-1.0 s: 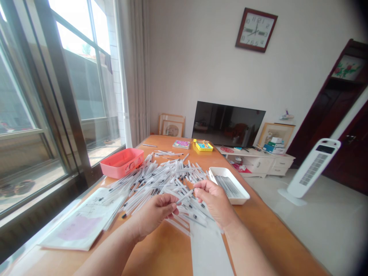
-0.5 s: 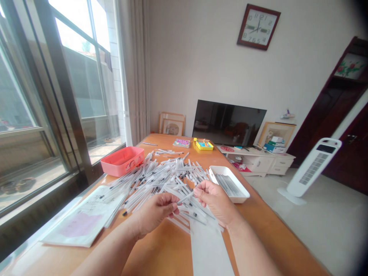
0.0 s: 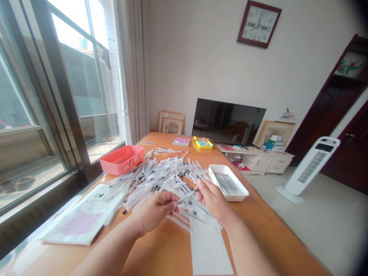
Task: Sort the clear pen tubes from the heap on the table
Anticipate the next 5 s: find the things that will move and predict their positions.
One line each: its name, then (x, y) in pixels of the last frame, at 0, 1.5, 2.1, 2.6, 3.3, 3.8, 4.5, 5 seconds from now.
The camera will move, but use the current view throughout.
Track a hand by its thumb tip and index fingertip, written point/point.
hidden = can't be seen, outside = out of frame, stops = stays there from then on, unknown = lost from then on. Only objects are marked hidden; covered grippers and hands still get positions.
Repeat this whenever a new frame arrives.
clear pen tube with dark refill: (187, 196) (185, 196) (182, 196) (183, 197) (182, 198) (163, 201) (166, 200) (164, 196)
left hand: (181, 204)/(181, 207) (178, 205)/(180, 206) (179, 202)/(177, 206) (179, 202)/(175, 209) (180, 202)/(178, 208) (170, 186)/(171, 190) (167, 184)/(167, 188) (165, 182)/(164, 186)
right hand: (199, 182)/(199, 195) (194, 184)/(198, 198) (192, 183)/(194, 198) (190, 184)/(191, 198) (187, 183)/(187, 196) (207, 182)/(204, 184) (196, 191)/(199, 195) (194, 185)/(197, 188)

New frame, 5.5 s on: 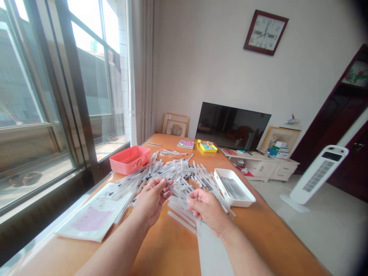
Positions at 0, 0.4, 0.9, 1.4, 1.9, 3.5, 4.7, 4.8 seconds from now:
clear pen tube with dark refill: (171, 189) (174, 192) (180, 192) (183, 193) (183, 194) (191, 187) (227, 178) (228, 179)
left hand: (169, 180)/(165, 183) (171, 181)/(167, 184) (175, 182)/(173, 186) (177, 183)/(176, 188) (177, 183)/(177, 188) (174, 182)/(173, 180) (181, 184)/(179, 185) (182, 185)/(180, 186)
right hand: (188, 200)/(189, 200) (184, 203)/(185, 202) (187, 197)/(188, 199) (189, 197)/(189, 200) (188, 198)/(189, 201) (202, 193)/(202, 191) (226, 182)/(226, 184) unknown

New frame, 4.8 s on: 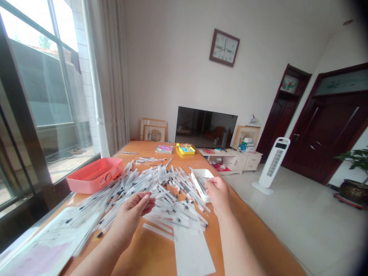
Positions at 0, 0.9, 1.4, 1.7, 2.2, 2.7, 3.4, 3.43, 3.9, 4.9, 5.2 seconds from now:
clear pen tube with dark refill: (199, 180) (208, 186) hidden hidden hidden hidden hidden hidden hidden hidden hidden
clear pen tube with black tip: hidden hidden hidden hidden hidden hidden (166, 206) (166, 206) (162, 204) (192, 184) (190, 185)
left hand: (152, 195)/(152, 196) (146, 194)/(147, 198) (147, 195)/(147, 199) (147, 195)/(147, 199) (149, 198)/(149, 199) (155, 211)/(162, 203) (156, 210)/(160, 209) (157, 209)/(160, 208) (150, 194)/(153, 200) (151, 204)/(155, 200) (152, 206)/(158, 201)

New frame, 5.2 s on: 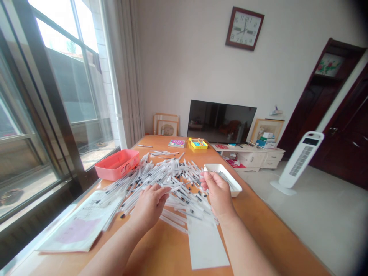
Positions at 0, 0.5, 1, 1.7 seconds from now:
clear pen tube with black tip: (204, 178) (204, 177) (194, 184) hidden
right hand: (208, 173)/(202, 175) (207, 172)/(201, 176) (198, 180)/(192, 179) (203, 200)/(201, 200)

